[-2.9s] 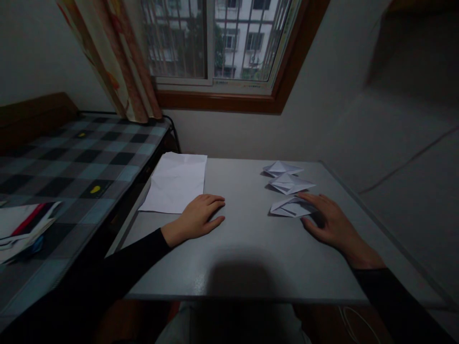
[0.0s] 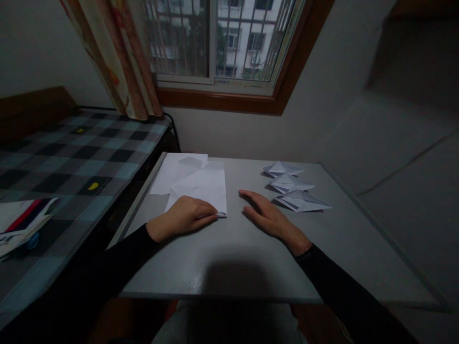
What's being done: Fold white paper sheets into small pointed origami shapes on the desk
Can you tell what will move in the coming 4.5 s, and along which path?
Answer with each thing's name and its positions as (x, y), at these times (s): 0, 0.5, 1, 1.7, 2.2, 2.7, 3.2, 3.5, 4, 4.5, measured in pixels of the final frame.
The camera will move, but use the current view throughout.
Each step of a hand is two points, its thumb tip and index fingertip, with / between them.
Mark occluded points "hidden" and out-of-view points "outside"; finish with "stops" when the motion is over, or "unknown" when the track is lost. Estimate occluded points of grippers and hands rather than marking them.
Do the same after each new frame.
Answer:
creased white paper sheet: (199, 189) (224, 195) (223, 198) (228, 200) (230, 201) (224, 198) (236, 177) (234, 182) (220, 188) (211, 201)
left hand: (217, 218)/(215, 219) (226, 243)/(236, 226) (202, 192)/(199, 184) (207, 190)/(203, 190) (210, 192)/(205, 192) (204, 187)/(203, 181) (207, 186)/(202, 176) (206, 186)/(205, 182) (195, 181)/(194, 178) (193, 182)/(191, 172)
right hand: (244, 209)/(239, 192) (244, 209)/(239, 193) (243, 212)/(238, 194) (205, 203)/(209, 190) (210, 198)/(212, 193) (219, 187)/(218, 189) unknown

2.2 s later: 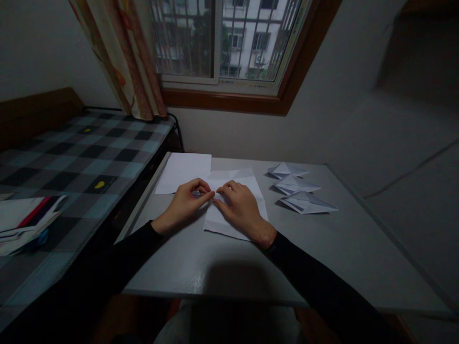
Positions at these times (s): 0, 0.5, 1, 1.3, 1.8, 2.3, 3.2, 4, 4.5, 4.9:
creased white paper sheet: (235, 203) (228, 199) (240, 179) (239, 184) (224, 190) (215, 203) (220, 204) (226, 212) stops
left hand: (214, 193)/(210, 193) (208, 188)/(207, 183) (211, 188)/(206, 177) (211, 188)/(210, 183) (200, 182)/(198, 179) (197, 183)/(196, 173) (201, 181)/(199, 174) (214, 218)/(225, 201) (214, 226)/(226, 202) (196, 206)/(214, 200)
right hand: (214, 199)/(217, 195) (224, 188)/(223, 191) unknown

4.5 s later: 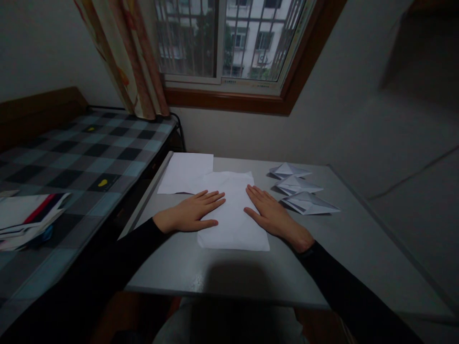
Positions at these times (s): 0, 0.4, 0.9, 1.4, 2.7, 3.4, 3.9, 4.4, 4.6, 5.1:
creased white paper sheet: (231, 210) (228, 209) (227, 208) (229, 193) (229, 195) (232, 191) (231, 203) (231, 213) stops
left hand: (216, 225)/(228, 202) (198, 205)/(216, 199) (198, 211)/(210, 201) (206, 194)/(200, 198) (216, 215)/(223, 195) (214, 203)/(213, 199) (208, 185)/(205, 183) (218, 219)/(228, 202) (217, 218)/(227, 201) (218, 208)/(212, 185)
right hand: (245, 211)/(243, 189) (259, 210)/(243, 191) (252, 227)/(244, 202) (254, 202)/(251, 205) (237, 205)/(241, 185) (251, 200)/(243, 199) (251, 191)/(249, 190) (246, 201)/(244, 187) (242, 204)/(240, 190) (241, 205)/(240, 191)

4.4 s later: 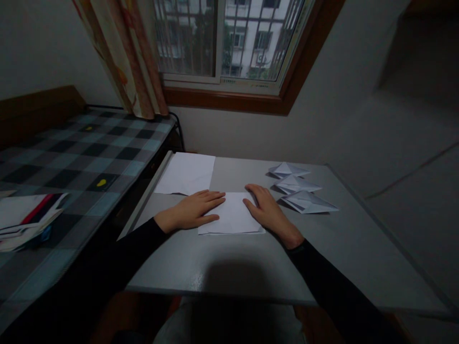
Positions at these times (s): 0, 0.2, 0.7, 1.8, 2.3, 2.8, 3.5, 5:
creased white paper sheet: (231, 212) (229, 211) (228, 211) (232, 196) (229, 196) (230, 197) (231, 196) (227, 200)
left hand: (218, 219)/(228, 202) (217, 218)/(227, 201) (217, 207)/(212, 184) (208, 187)/(205, 190) (216, 197)/(215, 193) (214, 194)/(210, 198) (216, 207)/(215, 202) (218, 215)/(224, 205)
right hand: (245, 200)/(243, 186) (242, 203)/(240, 189) (241, 204)/(240, 190) (222, 236)/(220, 200) (240, 200)/(246, 211) (238, 202)/(239, 198) (247, 195)/(246, 194) (239, 209)/(231, 198)

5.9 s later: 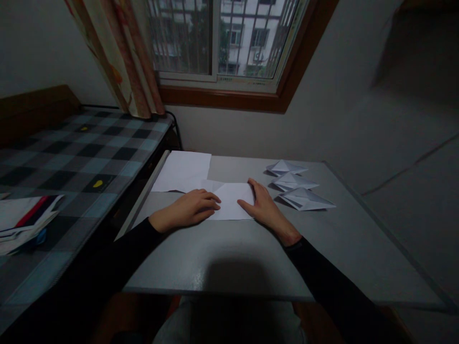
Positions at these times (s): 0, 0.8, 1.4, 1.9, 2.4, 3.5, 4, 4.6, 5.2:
left hand: (215, 212)/(220, 212) (214, 212)/(220, 211) (215, 212)/(220, 212) (215, 212)/(219, 211) (213, 200)/(210, 172) (221, 230)/(228, 197) (222, 229)/(226, 196) (215, 206)/(218, 204) (217, 209)/(225, 204)
right hand: (239, 201)/(247, 178) (224, 224)/(224, 193) (223, 199)/(223, 181) (242, 220)/(237, 198) (241, 220)/(237, 197) (230, 199)/(221, 184) (229, 226)/(227, 193) (238, 209)/(230, 202) (242, 204)/(232, 201)

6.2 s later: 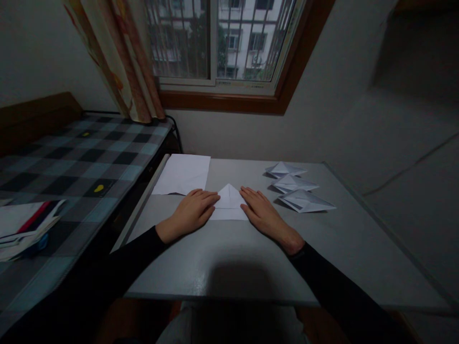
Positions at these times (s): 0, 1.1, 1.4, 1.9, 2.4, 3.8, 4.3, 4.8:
creased white paper sheet: (228, 204) (228, 214) (228, 215) (232, 204) (231, 207) (230, 210) (231, 211) (231, 215)
left hand: (213, 207)/(221, 199) (219, 213)/(221, 193) (220, 216)/(220, 199) (214, 200)/(215, 198) (209, 211)/(218, 209) (206, 205)/(211, 205) (209, 206)/(213, 192) (208, 206)/(214, 200)
right hand: (242, 206)/(237, 190) (239, 210)/(236, 192) (240, 207)/(237, 196) (249, 202)/(243, 202) (244, 219)/(240, 211) (254, 207)/(246, 205) (252, 208)/(244, 196) (254, 208)/(247, 209)

